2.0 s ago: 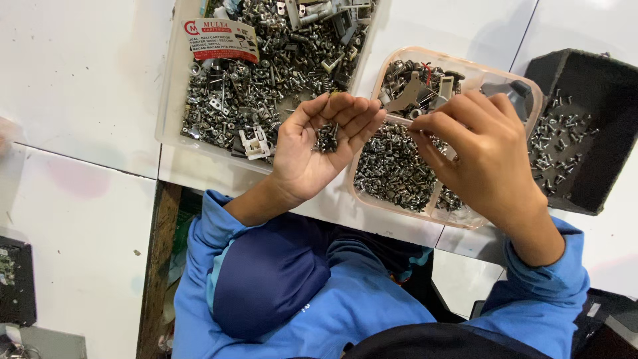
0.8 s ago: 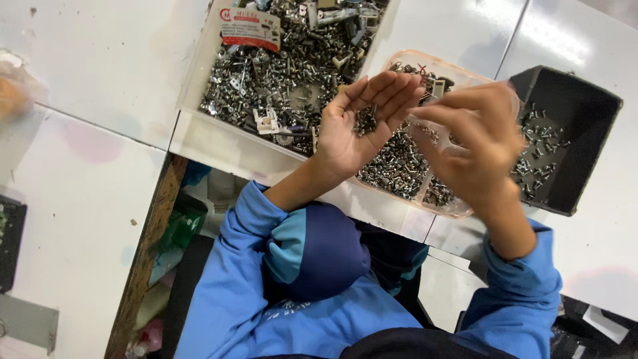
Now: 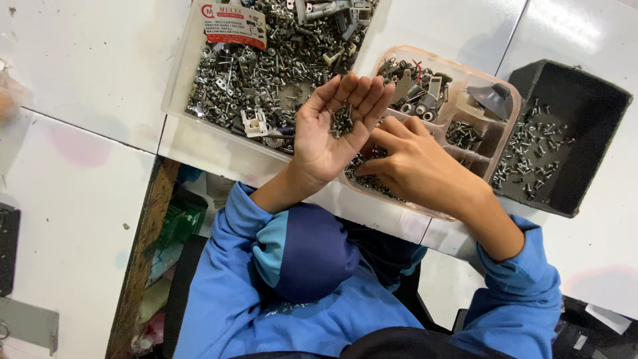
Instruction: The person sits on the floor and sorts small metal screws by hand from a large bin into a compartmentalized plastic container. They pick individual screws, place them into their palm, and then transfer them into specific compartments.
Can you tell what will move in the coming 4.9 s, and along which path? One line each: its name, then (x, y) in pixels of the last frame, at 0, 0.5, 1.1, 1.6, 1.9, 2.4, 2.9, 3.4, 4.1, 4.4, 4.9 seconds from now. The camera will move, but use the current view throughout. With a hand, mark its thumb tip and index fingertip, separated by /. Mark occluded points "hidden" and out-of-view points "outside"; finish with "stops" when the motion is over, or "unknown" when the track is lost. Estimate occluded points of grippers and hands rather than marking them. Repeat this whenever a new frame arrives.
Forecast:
left hand: (336, 83)/(354, 75) (338, 86)/(353, 81) (337, 84)/(350, 81) (336, 84)/(348, 82) (336, 81)/(346, 85) (336, 80)/(345, 89) (336, 80)/(342, 92) (334, 80)/(340, 92) (333, 80)/(358, 63) (315, 68)/(362, 62) (311, 71)/(348, 67)
right hand: (371, 170)/(363, 171) (403, 128)/(383, 125) (385, 180)/(351, 177) (386, 180)/(354, 166) (372, 140)/(373, 138) (358, 134)/(360, 125) (361, 130)/(365, 134) (367, 130)/(366, 123) (367, 135)/(371, 128) (351, 141)/(351, 116) (369, 133)/(369, 133)

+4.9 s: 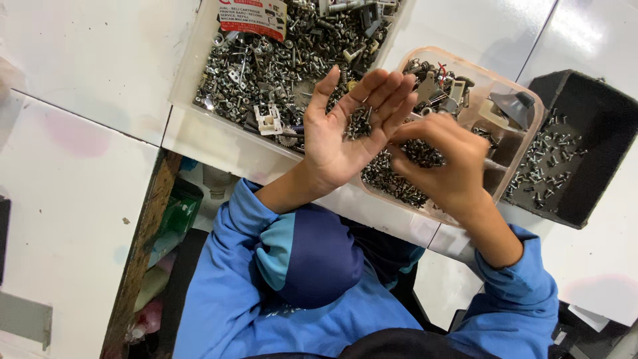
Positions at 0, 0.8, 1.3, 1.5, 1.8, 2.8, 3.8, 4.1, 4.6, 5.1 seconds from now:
handful of small metal screws: (359, 123) (372, 135) (372, 135) (371, 134) (370, 133) (357, 126) (371, 133) (362, 125) stops
left hand: (337, 72)/(380, 72) (363, 85)/(421, 92) (362, 81)/(420, 94) (360, 80)/(414, 94) (359, 81)/(410, 92) (358, 76)/(401, 63) (381, 89)/(429, 76) (363, 80)/(404, 64) (365, 81)/(407, 68) (365, 82)/(405, 70)
right hand: (393, 141)/(395, 141) (391, 148)/(389, 148) (360, 167)/(357, 158) (365, 174)/(359, 165) (378, 167)/(362, 160) (388, 139)/(387, 139) (396, 130)/(399, 129) (421, 130)/(428, 131) (395, 152)/(394, 150) (400, 151)/(400, 146)

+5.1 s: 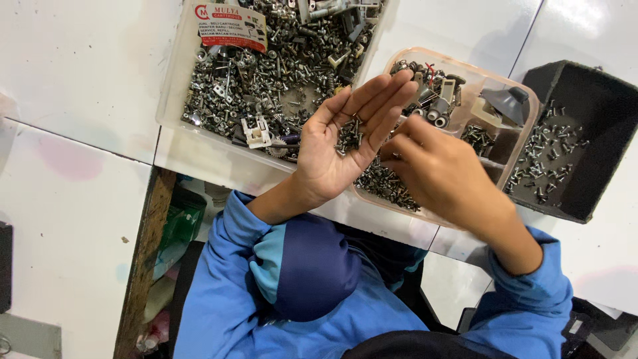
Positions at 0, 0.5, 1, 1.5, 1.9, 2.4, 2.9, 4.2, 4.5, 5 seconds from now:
small metal screw: (382, 160) (422, 151) (417, 152) (411, 141) hidden hidden hidden hidden hidden hidden
left hand: (348, 92)/(386, 78) (348, 94)/(382, 83) (348, 95)/(383, 84) (353, 92)/(398, 85) (356, 93)/(404, 85) (341, 92)/(373, 78) (340, 94)/(369, 83) (343, 95)/(360, 91) stops
right hand: (389, 159)/(389, 154) (424, 149)/(419, 154) (425, 146)/(415, 151) (415, 140)/(422, 139) (414, 146)/(415, 130) (375, 153)/(385, 134) (372, 171)/(371, 139) (404, 162)/(397, 149) (429, 131)/(426, 130) (423, 130)/(425, 126)

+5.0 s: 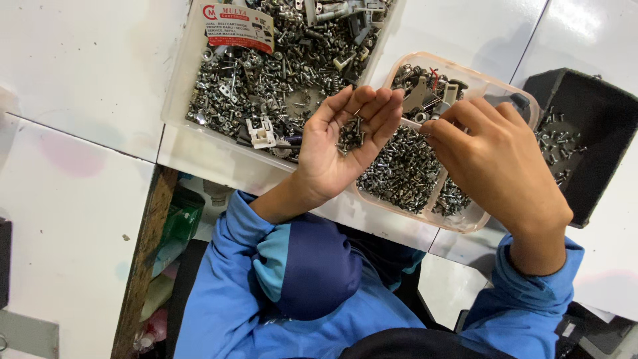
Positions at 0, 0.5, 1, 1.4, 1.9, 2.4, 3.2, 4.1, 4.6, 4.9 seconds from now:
handful of small metal screws: (350, 135) (328, 122) (327, 125) stops
left hand: (348, 93)/(369, 91) (322, 79)/(342, 74) (325, 86)/(343, 83) (324, 85)/(343, 84) (324, 85)/(341, 87) (324, 86)/(340, 88) (323, 86)/(338, 90) stops
right hand: (428, 134)/(430, 130) (407, 141)/(413, 141) (390, 144)/(384, 147) (392, 149)/(382, 147) (419, 132)/(406, 132) (399, 147)/(398, 140) (408, 183)/(413, 173) (392, 197)/(402, 186) (381, 127)/(392, 134) (394, 130)/(393, 138)

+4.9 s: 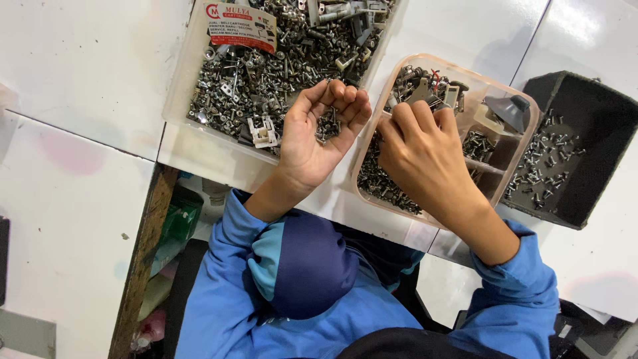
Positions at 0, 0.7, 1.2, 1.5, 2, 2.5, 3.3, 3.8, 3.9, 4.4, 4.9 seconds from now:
left hand: (327, 84)/(338, 92) (326, 82)/(336, 94) (328, 85)/(339, 92) (329, 88)/(337, 93) (322, 89)/(334, 93) (319, 92)/(332, 99) (318, 90)/(326, 102) (321, 89)/(328, 108) stops
right hand: (397, 130)/(395, 138) (392, 143)/(396, 133) (404, 158)/(408, 157) (435, 163)/(442, 150) (461, 170)/(462, 132) (466, 154)/(460, 138) (420, 157)/(420, 150) (420, 158)/(426, 151) (427, 154)/(426, 139) (415, 160)/(418, 144) (407, 155)/(414, 147)

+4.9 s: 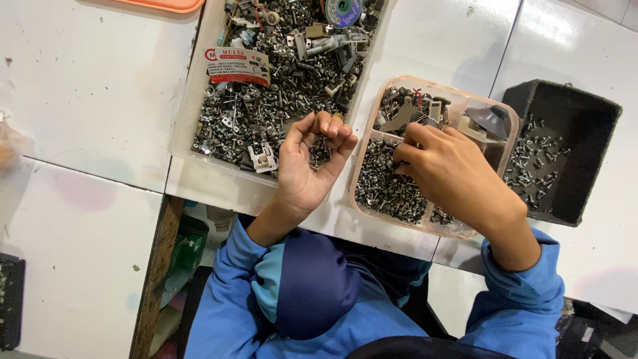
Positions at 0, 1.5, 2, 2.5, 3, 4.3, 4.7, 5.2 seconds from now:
left hand: (314, 116)/(321, 133) (316, 116)/(322, 132) (317, 116)/(326, 129) (279, 115)/(257, 139) (313, 119)/(286, 148) (129, 233)/(116, 259) (85, 160)/(79, 184) (100, 132)/(96, 163)
right hand: (398, 170)/(403, 163) (420, 163)/(404, 159) (431, 182)/(433, 172) (566, 278)/(555, 274) (607, 299)/(590, 294) (534, 254)/(545, 262) (550, 242)/(550, 267) (552, 244)/(547, 271)

